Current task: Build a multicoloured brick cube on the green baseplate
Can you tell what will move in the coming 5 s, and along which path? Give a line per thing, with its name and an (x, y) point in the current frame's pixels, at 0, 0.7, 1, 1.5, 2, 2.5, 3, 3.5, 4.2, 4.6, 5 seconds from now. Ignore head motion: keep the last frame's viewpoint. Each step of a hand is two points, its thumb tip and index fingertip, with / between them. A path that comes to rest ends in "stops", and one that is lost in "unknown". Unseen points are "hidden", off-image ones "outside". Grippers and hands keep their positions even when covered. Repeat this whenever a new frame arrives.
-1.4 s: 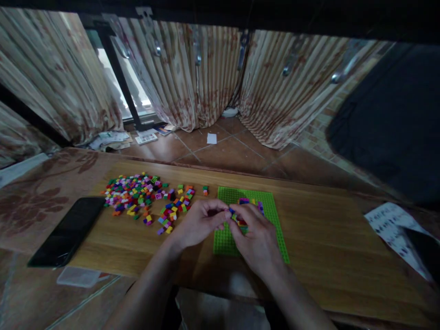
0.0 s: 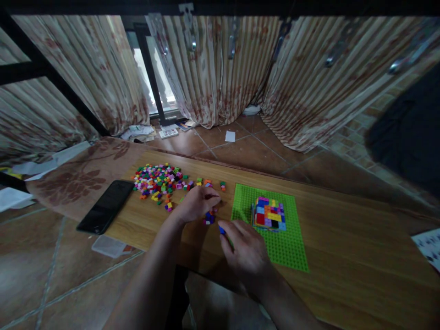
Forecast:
blue brick: (222, 231) (210, 214) hidden hidden hidden hidden hidden hidden hidden hidden (220, 215)
small indigo brick: hidden (206, 218) (206, 214) (205, 210) (224, 200) (251, 219) (296, 203) (280, 201) stops
left hand: (223, 200)/(218, 210) (202, 205)/(211, 203) (197, 202)/(210, 200) (200, 192)/(201, 201) (229, 198)/(228, 202) (255, 224)/(254, 215) (261, 212)/(257, 207) (253, 205)/(248, 204) (252, 207)/(248, 206) (249, 204)/(245, 204) (208, 183)/(207, 183)
right hand: (225, 233)/(217, 226) (214, 218)/(209, 213) (208, 216)/(207, 217) (209, 210)/(206, 214) (230, 201)/(226, 201) (250, 224)/(246, 219) (291, 208)/(294, 204) (278, 205)/(278, 200) (276, 206)/(276, 202) (284, 203)/(281, 194) (280, 203)/(275, 203)

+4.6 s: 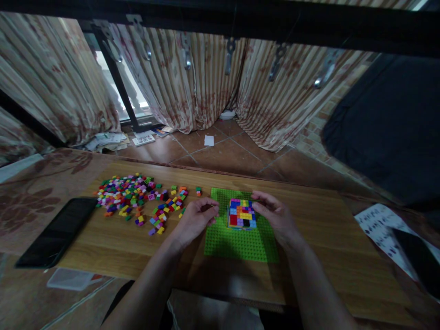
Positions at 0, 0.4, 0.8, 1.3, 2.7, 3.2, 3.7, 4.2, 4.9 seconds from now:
small green brick: (199, 189) (199, 189) (199, 189) (199, 189) (199, 189) (205, 193) (213, 200) (225, 208) (264, 200)
left hand: (222, 209)/(219, 208) (181, 192)/(181, 191) (173, 205)/(181, 204) (182, 203)/(185, 198) (184, 196)/(188, 191) (194, 200)/(202, 198) (188, 195)/(195, 193) (225, 205)/(225, 197) (233, 206)/(232, 201)
right hand: (253, 203)/(252, 194) (250, 203)/(248, 203) (251, 204)/(249, 203) (252, 204)/(249, 206) (255, 201)/(253, 201) (256, 202)/(254, 203) (257, 201)/(254, 202) (237, 219)/(236, 206) (260, 206)/(260, 201)

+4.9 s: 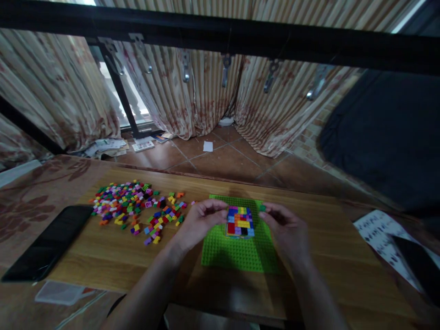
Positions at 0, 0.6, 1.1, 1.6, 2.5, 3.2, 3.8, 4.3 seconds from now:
small green brick: (262, 208) (249, 210) (244, 210) stops
left hand: (231, 215)/(230, 209) (231, 211)/(233, 210) (233, 209)/(235, 212) (233, 210)/(234, 213) (235, 211)/(239, 209) (232, 210)/(237, 203) (151, 181)/(154, 181) (117, 185)/(118, 184)
right hand: (258, 214)/(258, 208) (248, 216)/(249, 210) (251, 212)/(249, 208) (250, 212)/(247, 212) (246, 212)/(241, 211) (253, 203)/(250, 201) (197, 252)/(187, 248) (172, 228)/(169, 222)

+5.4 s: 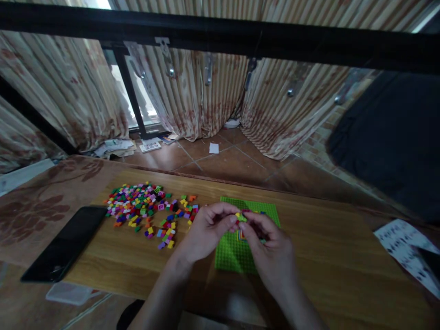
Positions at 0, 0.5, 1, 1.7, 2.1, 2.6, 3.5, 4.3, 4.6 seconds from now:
small lime brick: (243, 218) (268, 218) (274, 218) (265, 219) (264, 217) (264, 219) stops
small yellow brick: (238, 215) (229, 213) (211, 208) (230, 215) (230, 215) (230, 215) (236, 216) (247, 232) (246, 235)
left hand: (241, 219)/(241, 216) (230, 215)/(230, 213) (213, 208)/(213, 210) (230, 216)/(233, 219) (230, 216)/(233, 219) (230, 215)/(233, 219) (237, 217)/(239, 213) (250, 233)/(253, 219) (232, 228)/(238, 220)
right hand: (242, 224)/(240, 217) (271, 216)/(267, 214) (277, 220)/(271, 217) (269, 221)/(263, 214) (268, 217)/(262, 215) (265, 216)/(265, 212) (283, 212)/(282, 210) (251, 235)/(244, 233) (248, 240)/(244, 235)

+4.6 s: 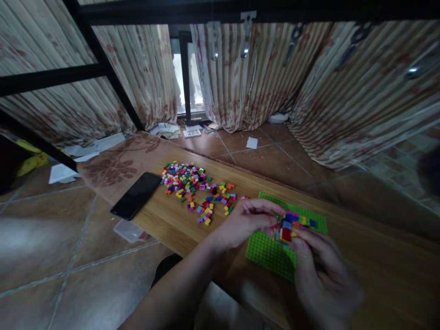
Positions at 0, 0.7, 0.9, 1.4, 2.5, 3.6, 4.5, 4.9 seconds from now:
small yellow brick: (294, 235) (238, 227) (241, 228) (241, 229) (242, 229) (315, 238) (313, 229) (314, 231)
left hand: (280, 222)/(286, 217) (209, 206)/(216, 204) (204, 211)/(208, 212) (210, 208)/(213, 208) (215, 204)/(215, 209) (301, 238)/(296, 231) (296, 241)/(313, 228) (296, 243)/(308, 228)
right hand: (294, 240)/(290, 234) (241, 231)/(235, 225) (242, 231)/(237, 225) (246, 232)/(239, 226) (246, 231)/(239, 228) (312, 241)/(312, 235) (317, 231)/(314, 228) (323, 231)/(311, 232)

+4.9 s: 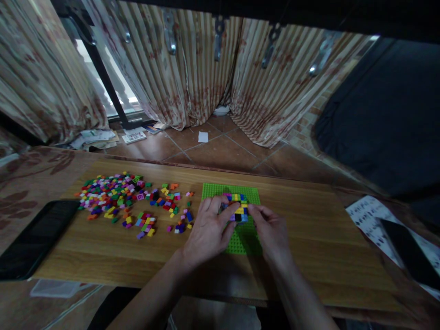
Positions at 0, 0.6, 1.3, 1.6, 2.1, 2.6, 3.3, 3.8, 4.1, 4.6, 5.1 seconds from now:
blue brick: (189, 216) (189, 216) (189, 216) (189, 216) (189, 216) (189, 216) (189, 216) (189, 216) (187, 214) (190, 204) (201, 204)
left hand: (233, 223)/(240, 206) (232, 223)/(243, 204) (233, 221)/(242, 202) (232, 220)/(240, 202) (229, 220)/(236, 196) (162, 196)/(171, 187) (169, 205)/(174, 200) (187, 223)/(192, 218) (185, 218)/(190, 219) (192, 208)/(192, 210) (203, 206)/(203, 206)
right hand: (248, 204)/(244, 208) (248, 204)/(244, 208) (247, 201)/(245, 208) (246, 201)/(244, 209) (259, 198)/(252, 203) (260, 200)/(256, 205) (252, 199)/(251, 204) (256, 199)/(252, 203) (256, 197)/(252, 202) stops

